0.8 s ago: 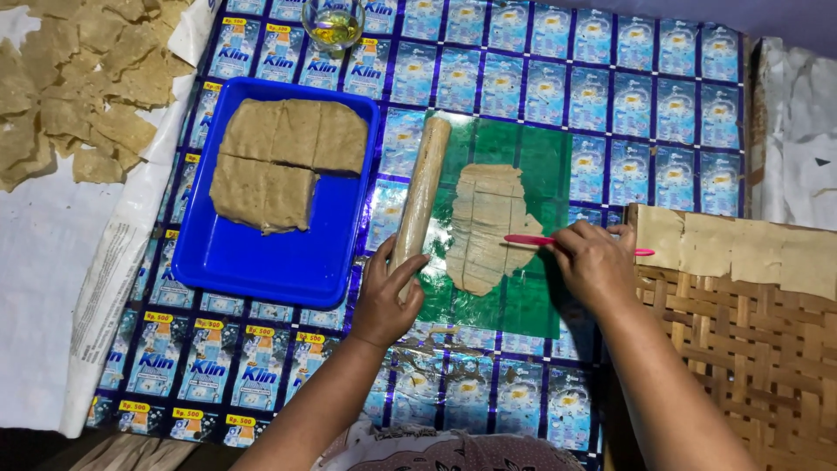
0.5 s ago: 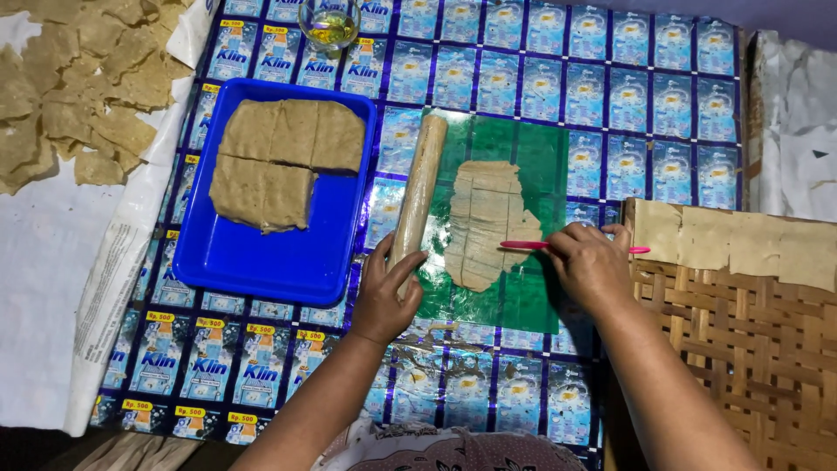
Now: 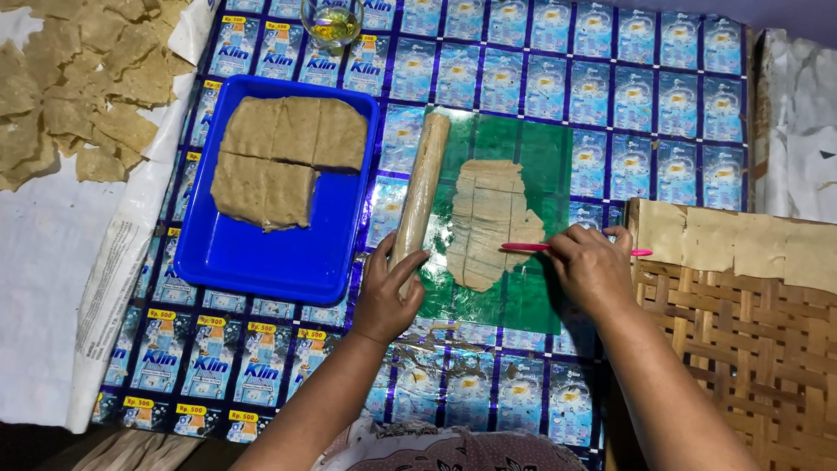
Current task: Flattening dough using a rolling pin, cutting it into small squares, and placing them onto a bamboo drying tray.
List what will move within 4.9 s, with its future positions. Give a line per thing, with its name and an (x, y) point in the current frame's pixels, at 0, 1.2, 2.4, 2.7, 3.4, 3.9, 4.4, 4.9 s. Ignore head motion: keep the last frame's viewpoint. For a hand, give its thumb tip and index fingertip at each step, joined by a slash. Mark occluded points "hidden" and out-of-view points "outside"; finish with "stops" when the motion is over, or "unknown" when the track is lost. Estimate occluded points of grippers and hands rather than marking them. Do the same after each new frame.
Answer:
pink plastic spatula: (552, 249) (518, 252) (570, 234) (570, 262) (557, 218) (504, 293) (521, 284) (507, 261)
ragged dough trimming strip: (526, 233) (526, 233) (545, 189) (551, 218) (524, 186) (538, 190) stops
right hand: (548, 252)/(552, 249) (511, 259)/(515, 253) (573, 238)/(568, 255) (567, 270)/(573, 272) (552, 222)/(556, 226) (505, 308)/(513, 302) (541, 301)/(538, 295) (523, 274)/(523, 271)

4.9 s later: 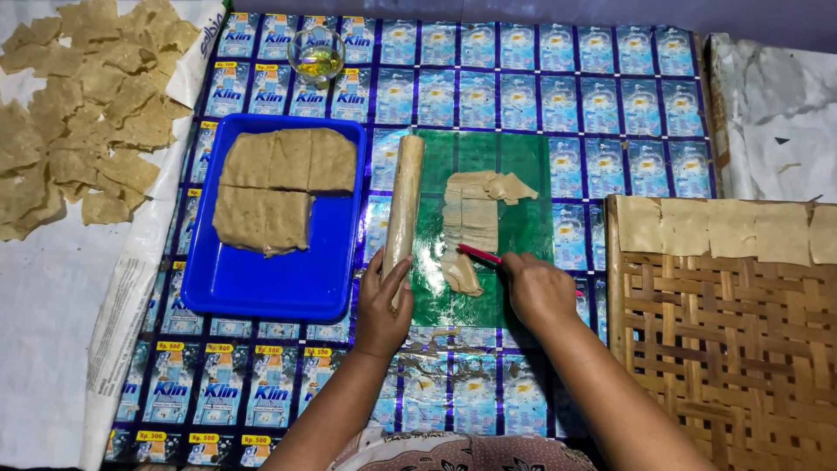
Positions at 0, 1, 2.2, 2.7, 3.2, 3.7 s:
pink plastic spatula: (490, 258) (527, 244) (537, 261) stops
thin cut dough square: (479, 225) (481, 222) (455, 228) (487, 249) (520, 266) (549, 291)
left hand: (405, 286)/(411, 258) (490, 257)/(480, 224) (451, 222)/(458, 212) (486, 239)/(495, 232) (513, 247)/(530, 252) (550, 274)/(562, 279)
right hand: (509, 271)/(508, 268) (529, 254)/(521, 240) (473, 219)/(455, 187) (486, 227)/(487, 219) (525, 249)/(522, 241) (570, 279)/(571, 274)

